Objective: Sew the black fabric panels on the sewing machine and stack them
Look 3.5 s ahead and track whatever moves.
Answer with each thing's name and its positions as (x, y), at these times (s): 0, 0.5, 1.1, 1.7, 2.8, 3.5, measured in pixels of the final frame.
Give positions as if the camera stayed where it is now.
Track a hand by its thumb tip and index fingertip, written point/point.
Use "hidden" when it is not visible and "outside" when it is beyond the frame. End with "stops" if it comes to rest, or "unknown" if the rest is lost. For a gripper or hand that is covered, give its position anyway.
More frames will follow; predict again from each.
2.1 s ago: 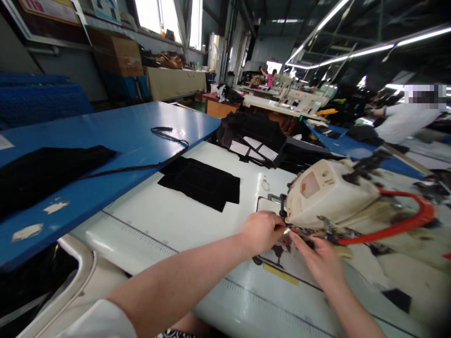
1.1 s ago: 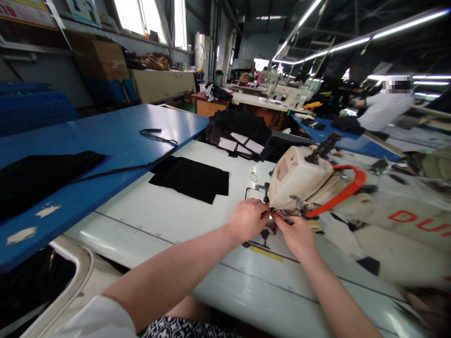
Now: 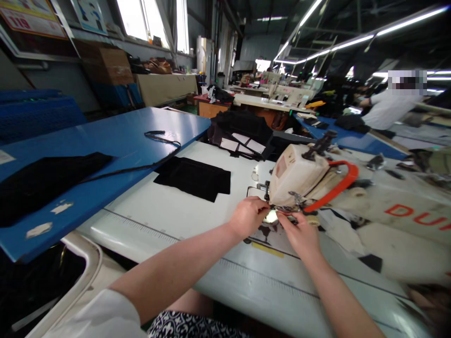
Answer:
left hand: (267, 210)/(271, 211) (268, 209)/(271, 212) (267, 211)/(270, 211) (268, 210)/(271, 212) (281, 240)/(284, 242) (285, 245)/(285, 250)
right hand: (280, 213)/(281, 219) (278, 212)/(281, 217) (275, 211)/(276, 217) (280, 213)/(280, 218) (293, 243)/(294, 246) (297, 248)/(299, 254)

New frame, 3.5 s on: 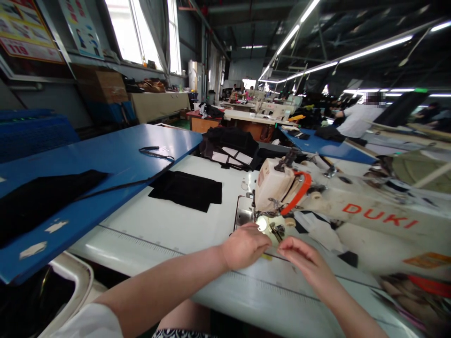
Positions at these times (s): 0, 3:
left hand: (270, 247)/(271, 252) (251, 219)/(254, 222)

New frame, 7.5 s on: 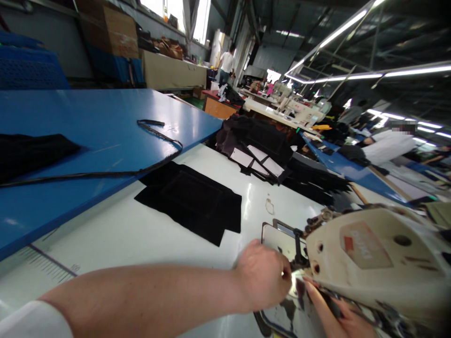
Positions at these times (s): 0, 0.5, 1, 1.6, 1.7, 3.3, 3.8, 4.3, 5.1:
black fabric panel: (191, 202) (191, 202) (191, 202) (191, 202) (191, 202) (194, 199) (197, 253) (199, 288) (194, 331)
left hand: (283, 275)/(286, 284) (283, 274)/(286, 283) (283, 275)/(286, 284) (285, 275)/(289, 284) (286, 274)/(289, 283) (227, 248)/(232, 225) (213, 333)/(225, 317) outside/(199, 327) outside

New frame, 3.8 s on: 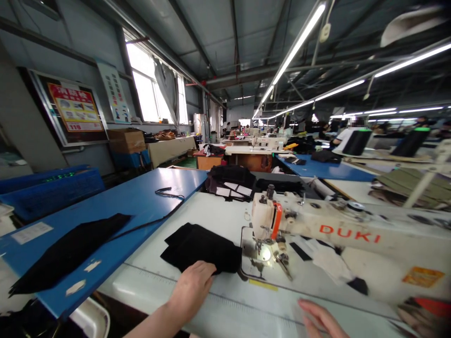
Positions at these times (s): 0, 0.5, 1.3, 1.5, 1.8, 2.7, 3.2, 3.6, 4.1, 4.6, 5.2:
black fabric panel: (202, 251) (206, 269) (207, 290) (206, 292) (192, 299) (219, 288) (213, 286) (222, 284) (225, 283) stops
left hand: (210, 272)/(217, 270) (203, 268)/(204, 272) (239, 291)/(239, 274) (238, 282)/(235, 278) (224, 270)/(220, 272) (246, 264)/(252, 258) (242, 258)/(247, 251) (250, 261)/(257, 256) (252, 260)/(259, 254) (252, 261)/(258, 254) (250, 261)/(259, 261)

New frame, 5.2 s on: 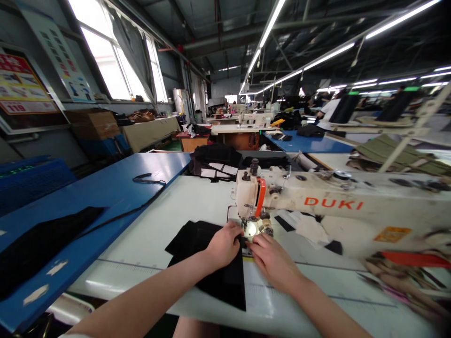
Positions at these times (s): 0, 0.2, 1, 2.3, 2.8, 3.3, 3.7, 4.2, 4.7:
black fabric panel: (211, 261) (210, 261) (217, 250) (216, 248) (216, 245) (215, 244) (215, 246) stops
right hand: (254, 250)/(248, 251) (254, 251)/(248, 252) (254, 238)/(247, 237) (254, 239)/(248, 236) (261, 227)/(256, 228) (267, 220)/(267, 225) (267, 219)/(264, 222) (267, 219)/(265, 223) (251, 242)/(246, 240)

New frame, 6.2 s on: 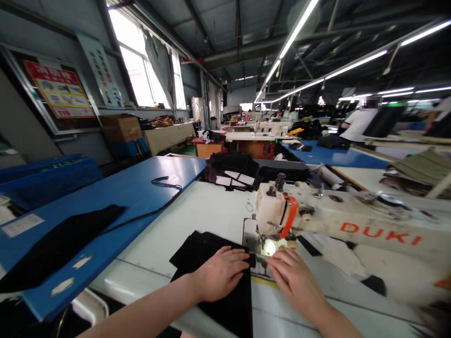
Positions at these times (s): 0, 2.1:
black fabric panel: (215, 284) (158, 277)
left hand: (241, 275)/(253, 269) (146, 254)/(157, 263)

